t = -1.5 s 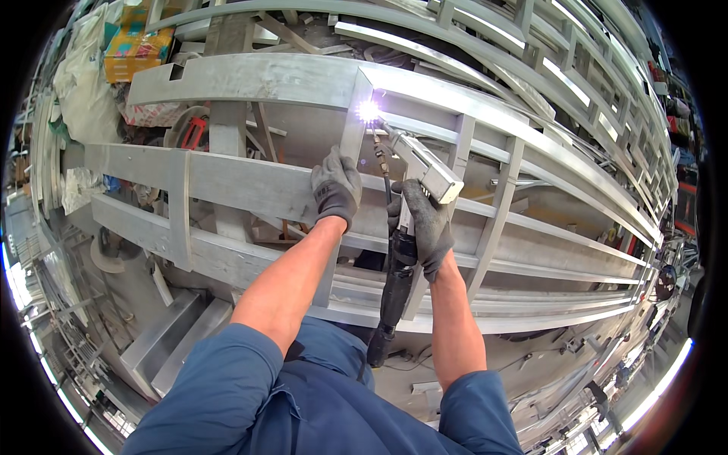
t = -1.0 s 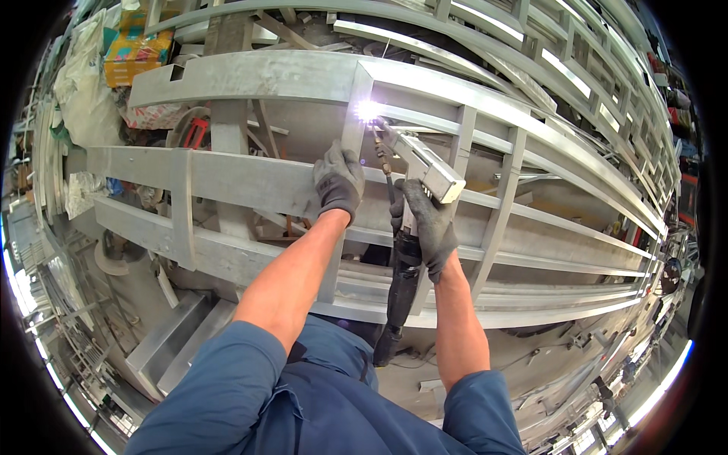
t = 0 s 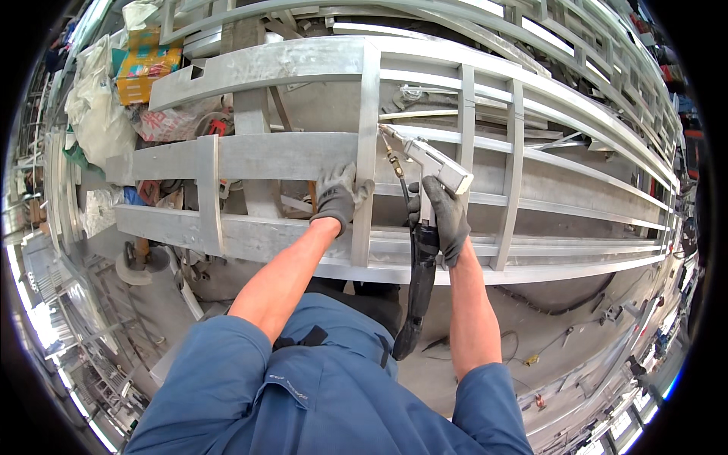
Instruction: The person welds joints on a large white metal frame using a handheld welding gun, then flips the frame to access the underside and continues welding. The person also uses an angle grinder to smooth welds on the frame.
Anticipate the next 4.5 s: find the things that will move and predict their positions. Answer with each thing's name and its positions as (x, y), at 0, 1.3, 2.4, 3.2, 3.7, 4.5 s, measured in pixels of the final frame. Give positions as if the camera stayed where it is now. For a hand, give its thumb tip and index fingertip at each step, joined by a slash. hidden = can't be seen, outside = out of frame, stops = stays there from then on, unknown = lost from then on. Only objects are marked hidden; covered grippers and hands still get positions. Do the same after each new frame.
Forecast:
handheld welding gun: (435, 166) (438, 183) (426, 238) (422, 249) (415, 299) (410, 297)
left hand: (368, 183)/(353, 167) (360, 175)/(357, 165) (356, 174)/(353, 164) stops
right hand: (427, 180)/(417, 190) (431, 199)/(419, 204) (415, 255)/(405, 258) (411, 266)/(403, 266) (408, 316)/(399, 309) (400, 314)/(396, 308)

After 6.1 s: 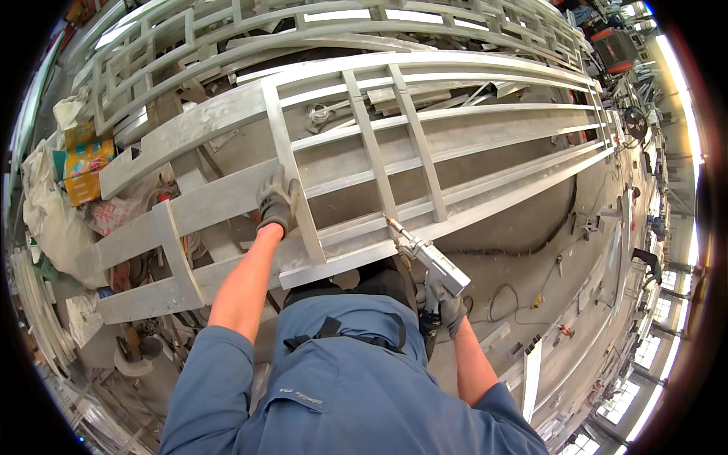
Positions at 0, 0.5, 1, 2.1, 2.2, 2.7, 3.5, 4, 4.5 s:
handheld welding gun: (436, 262) (483, 163) (474, 97) (452, 94) (452, 95) (452, 97) (465, 139) (465, 139) (466, 145)
left hand: (295, 181)/(284, 169) (389, 128)/(379, 117) (381, 80)/(363, 87) (381, 84)/(365, 97) (373, 91)/(355, 97) (376, 86)/(356, 92) (393, 119)/(377, 137) (391, 119)/(372, 134) (391, 118)/(373, 130)
right hand: (433, 282)/(421, 282) (484, 178)/(476, 189) (477, 105)/(468, 114) (454, 101)/(449, 111) (453, 101)/(449, 112) (454, 103)/(448, 114) (470, 146)/(460, 159) (470, 147)/(462, 159) (470, 151)/(463, 164)

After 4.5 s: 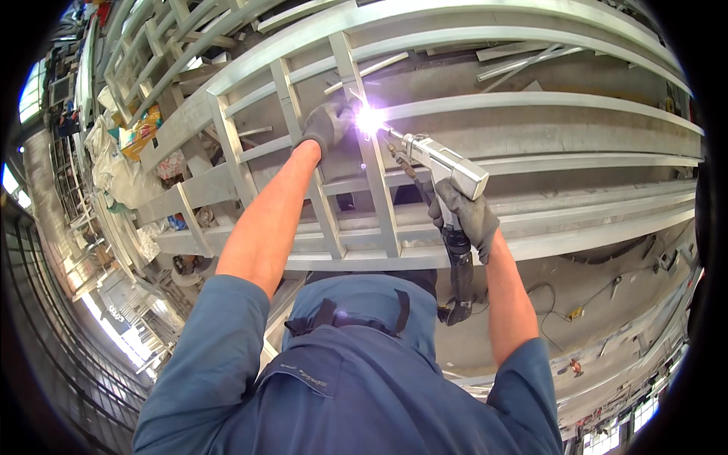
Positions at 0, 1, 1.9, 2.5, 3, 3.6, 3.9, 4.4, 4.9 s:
handheld welding gun: (447, 166) (455, 226) (455, 232) (462, 279) (457, 278) (453, 279) (456, 280) (437, 282) (417, 343)
left hand: (357, 101)/(347, 110) (371, 171)/(358, 175) (370, 170)/(358, 171) (386, 220)/(372, 220) (385, 221)/(372, 218) (384, 219)/(367, 218) (387, 218)/(369, 215) (376, 211)/(365, 207) (356, 220)/(359, 207)
right hand: (440, 184)/(435, 193) (451, 245)/(442, 244) (451, 249)/(445, 247) (462, 299)/(456, 286) (456, 296)/(448, 289) (450, 295)/(446, 288) (450, 299)/(446, 290) (426, 301)/(428, 284) (400, 350)/(408, 339)

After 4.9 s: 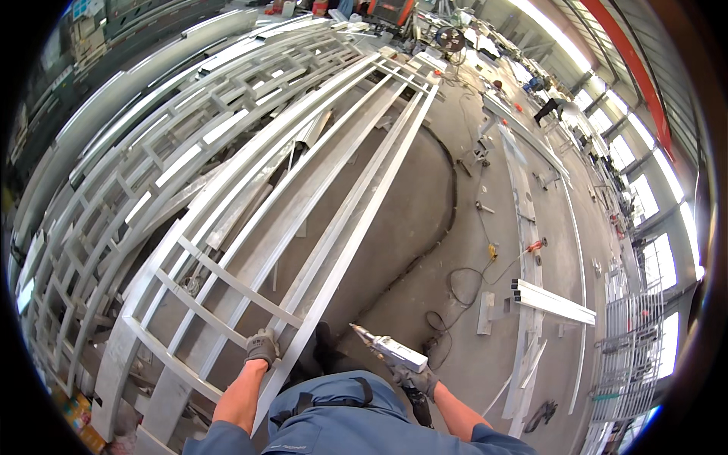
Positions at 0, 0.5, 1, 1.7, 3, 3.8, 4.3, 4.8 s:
handheld welding gun: (398, 353) (435, 334) (467, 254) (493, 176) (446, 85) (441, 80) (429, 96) (402, 149)
left hand: (276, 345)/(270, 338) (295, 299)/(286, 295) (319, 253)/(306, 252) (408, 118)/(399, 116) (418, 105)/(414, 104) (433, 108)/(424, 108) (448, 145)/(442, 153) (447, 204)/(443, 219)
right hand: (397, 368)/(393, 361) (428, 341)/(421, 344) (463, 260)/(456, 265) (490, 178)/(485, 180) (452, 86)/(448, 89) (446, 84)/(442, 89) (433, 104)/(429, 109) (412, 142)/(408, 147)

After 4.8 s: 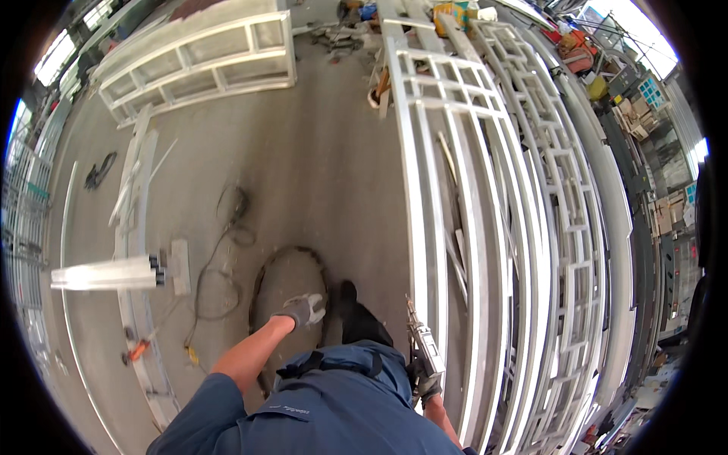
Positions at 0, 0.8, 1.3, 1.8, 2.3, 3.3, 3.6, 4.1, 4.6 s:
handheld welding gun: (425, 347) (406, 148) (396, 109) (366, 53) (315, 67) (254, 179) (264, 170) (257, 160) (244, 123)
large white metal frame: (483, 245) (483, 245) (483, 245) (493, 174) (470, 194) (450, 108) (447, 50) (491, 115) (459, 137)
left hand: (325, 310)/(318, 294) (297, 125)/(295, 118) (362, 60)/(376, 48) (378, 66)/(397, 59) (386, 67)/(406, 62) outside/(374, 3) outside outside (437, 45)/(447, 48)
right hand: (421, 366)/(418, 360) (395, 151)/(392, 158) (383, 109)/(393, 115) (357, 50)/(371, 56) (312, 58)/(317, 68) (260, 164)/(260, 167) (268, 154)/(268, 159) (261, 145)/(265, 153) (253, 114)/(254, 130)

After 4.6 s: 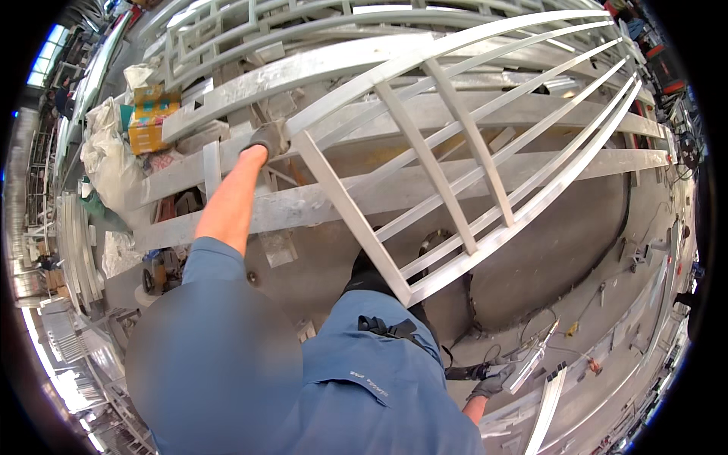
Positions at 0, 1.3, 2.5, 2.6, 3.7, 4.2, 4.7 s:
handheld welding gun: (527, 369) (463, 383) (425, 363) (426, 363) (422, 362) (439, 362) (438, 353)
large white metal frame: (506, 125) (477, 208) (427, 229) (424, 227) (466, 163) (466, 150) (463, 125)
left hand: (284, 139)/(281, 121) (388, 283)/(400, 269) (408, 295)/(399, 294) (410, 292)/(401, 293) (381, 263)/(376, 259) (383, 265)/(379, 254) (260, 224)/(236, 216)
right hand: (514, 367)/(516, 357) (446, 385)/(445, 376) (407, 370)/(406, 365) (408, 371)/(407, 366) (405, 373)/(405, 365) (419, 374)/(421, 362) (416, 355)/(418, 343)

